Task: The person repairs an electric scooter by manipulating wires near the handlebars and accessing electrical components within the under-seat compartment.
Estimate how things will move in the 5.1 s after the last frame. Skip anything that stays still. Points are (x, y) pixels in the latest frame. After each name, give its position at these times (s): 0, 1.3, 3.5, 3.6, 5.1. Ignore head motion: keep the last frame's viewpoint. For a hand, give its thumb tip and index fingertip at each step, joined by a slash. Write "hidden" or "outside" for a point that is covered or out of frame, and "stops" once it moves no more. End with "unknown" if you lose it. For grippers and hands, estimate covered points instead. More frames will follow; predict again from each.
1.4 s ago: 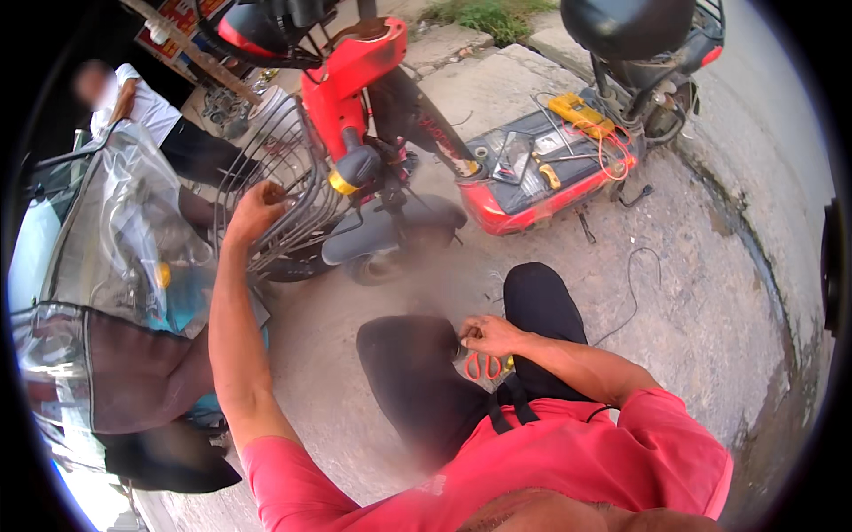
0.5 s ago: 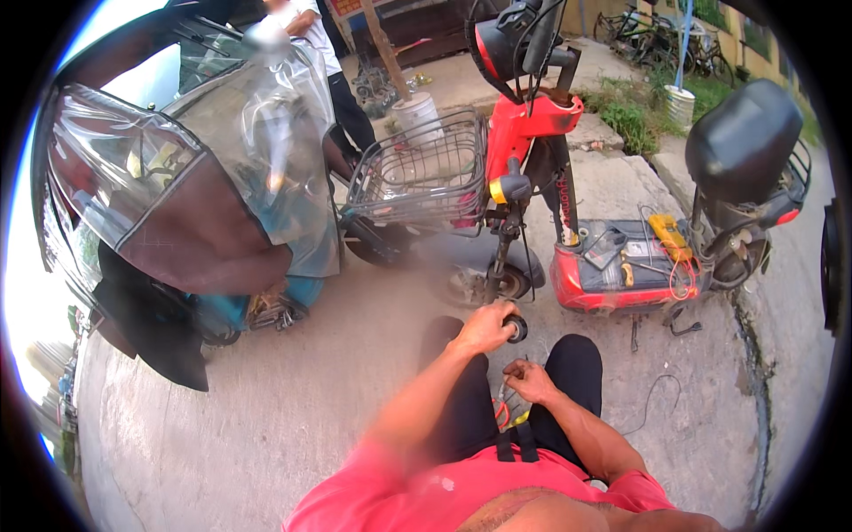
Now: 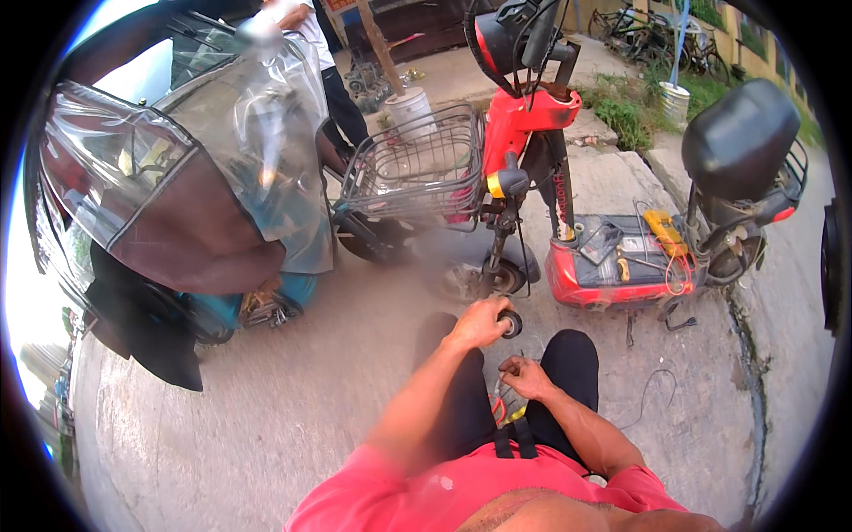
black electrical tape roll: (510, 323) (508, 322) (499, 322) (500, 317) (607, 280)
left hand: (506, 322)/(508, 310) (508, 321)/(508, 310) (501, 323)/(500, 308) (496, 322)/(496, 305) (528, 330)/(526, 314)
right hand: (504, 376)/(506, 368) (499, 413)/(499, 405) (493, 407)/(498, 406) (491, 409)/(495, 408) (608, 284)/(604, 293)

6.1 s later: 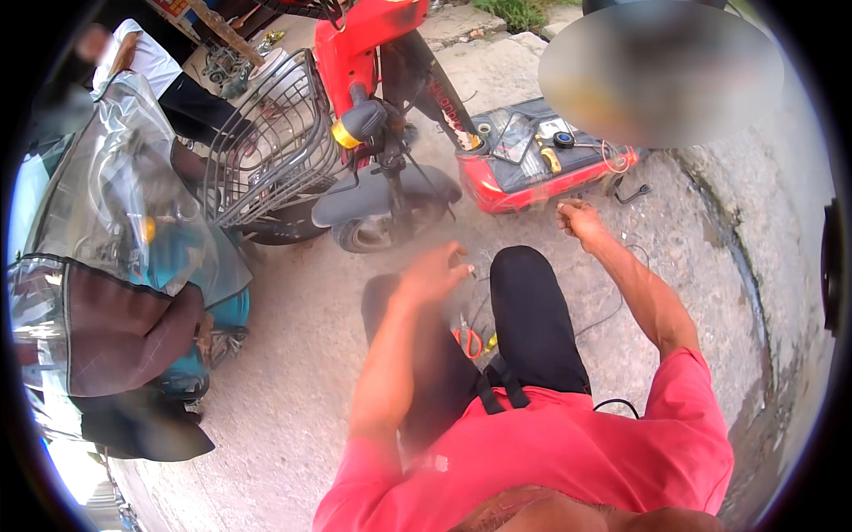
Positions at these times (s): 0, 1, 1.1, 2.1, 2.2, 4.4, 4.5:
left hand: (469, 270)/(460, 255) (462, 298)/(457, 286) (487, 275)/(483, 266) (361, 332)/(365, 340) (353, 352)/(354, 359) (676, 99)/(662, 100) (677, 113)/(664, 115)
right hand: (560, 207)/(557, 208) (601, 282)/(599, 291) (642, 244)/(641, 249) (676, 301)/(669, 305) (680, 319)/(672, 322) outside (705, 2)/outside

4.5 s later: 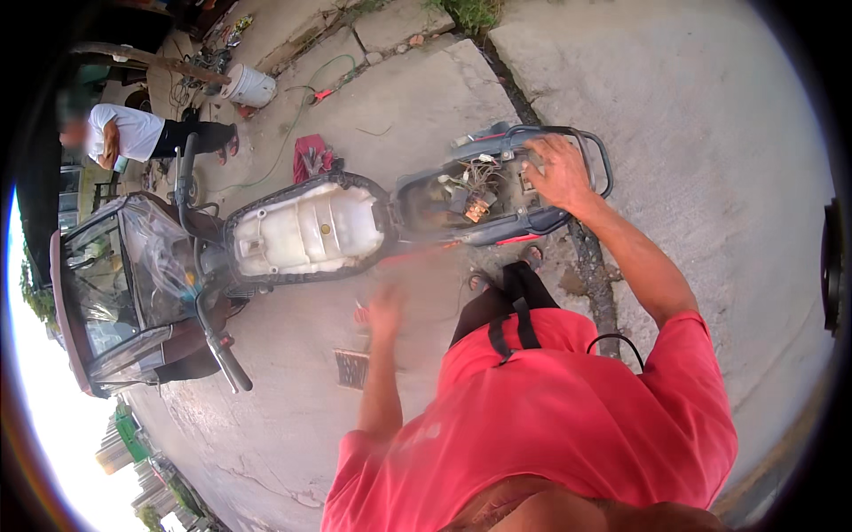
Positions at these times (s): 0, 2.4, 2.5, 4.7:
left hand: (400, 292)/(398, 286) (484, 215)/(476, 199) (482, 215)/(475, 199) (445, 211)/(440, 209)
right hand: (533, 164)/(532, 140) (582, 149)/(594, 130) stops

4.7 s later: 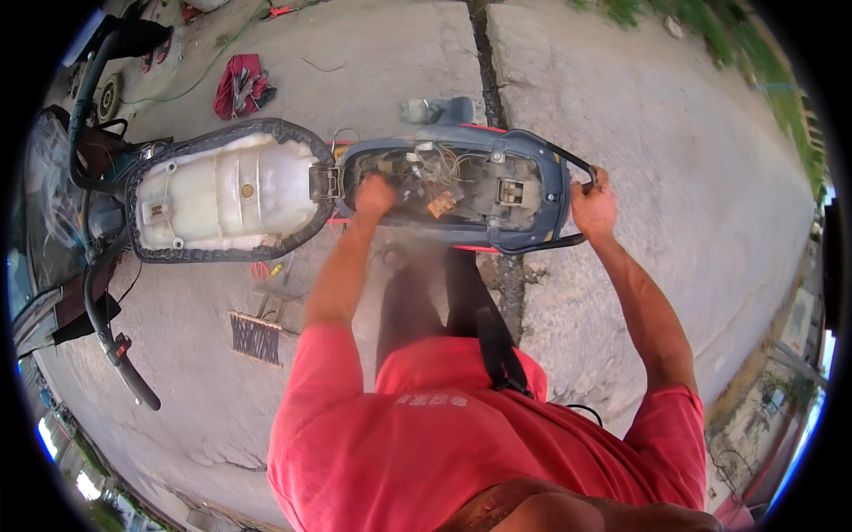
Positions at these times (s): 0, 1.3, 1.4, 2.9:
left hand: (389, 185)/(383, 181) (414, 212)/(403, 207) (422, 213)/(411, 209) (443, 217)/(443, 186)

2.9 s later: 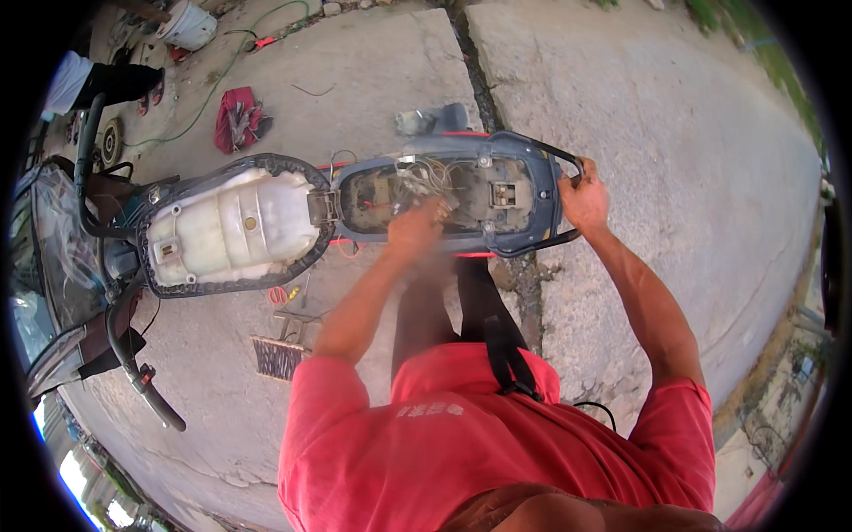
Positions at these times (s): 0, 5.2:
orange terminal block with attached wires: (438, 205) (413, 215)
left hand: (440, 227)/(437, 196) (415, 206)/(410, 209)
right hand: (566, 176)/(578, 162) (519, 199)/(517, 161)

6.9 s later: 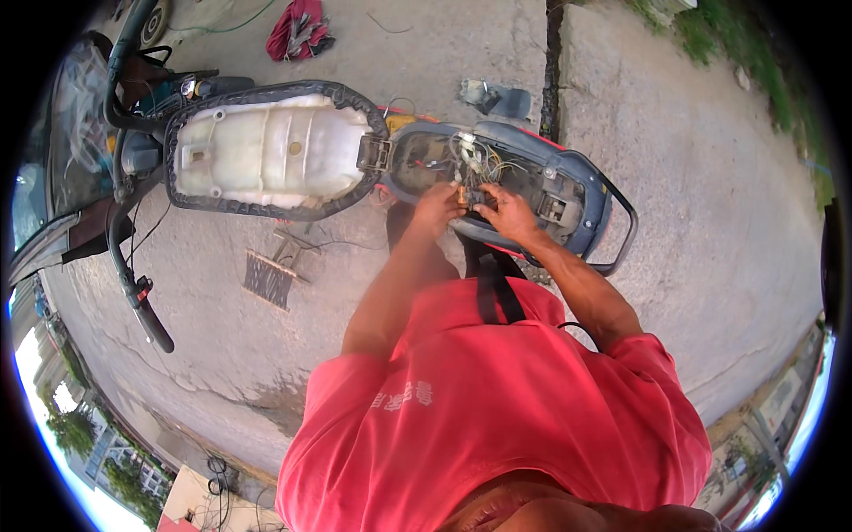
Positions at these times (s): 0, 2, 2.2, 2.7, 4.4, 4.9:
left hand: (454, 183)/(457, 187) (455, 187)/(455, 188) (456, 188)/(455, 189) (457, 197)/(453, 191) (435, 205)/(428, 186) (435, 206)/(430, 187)
right hand: (477, 208)/(482, 186) (478, 209)/(484, 195) (477, 208)/(481, 193) (477, 204)/(486, 192) (454, 210)/(456, 199) (454, 209)/(455, 197)

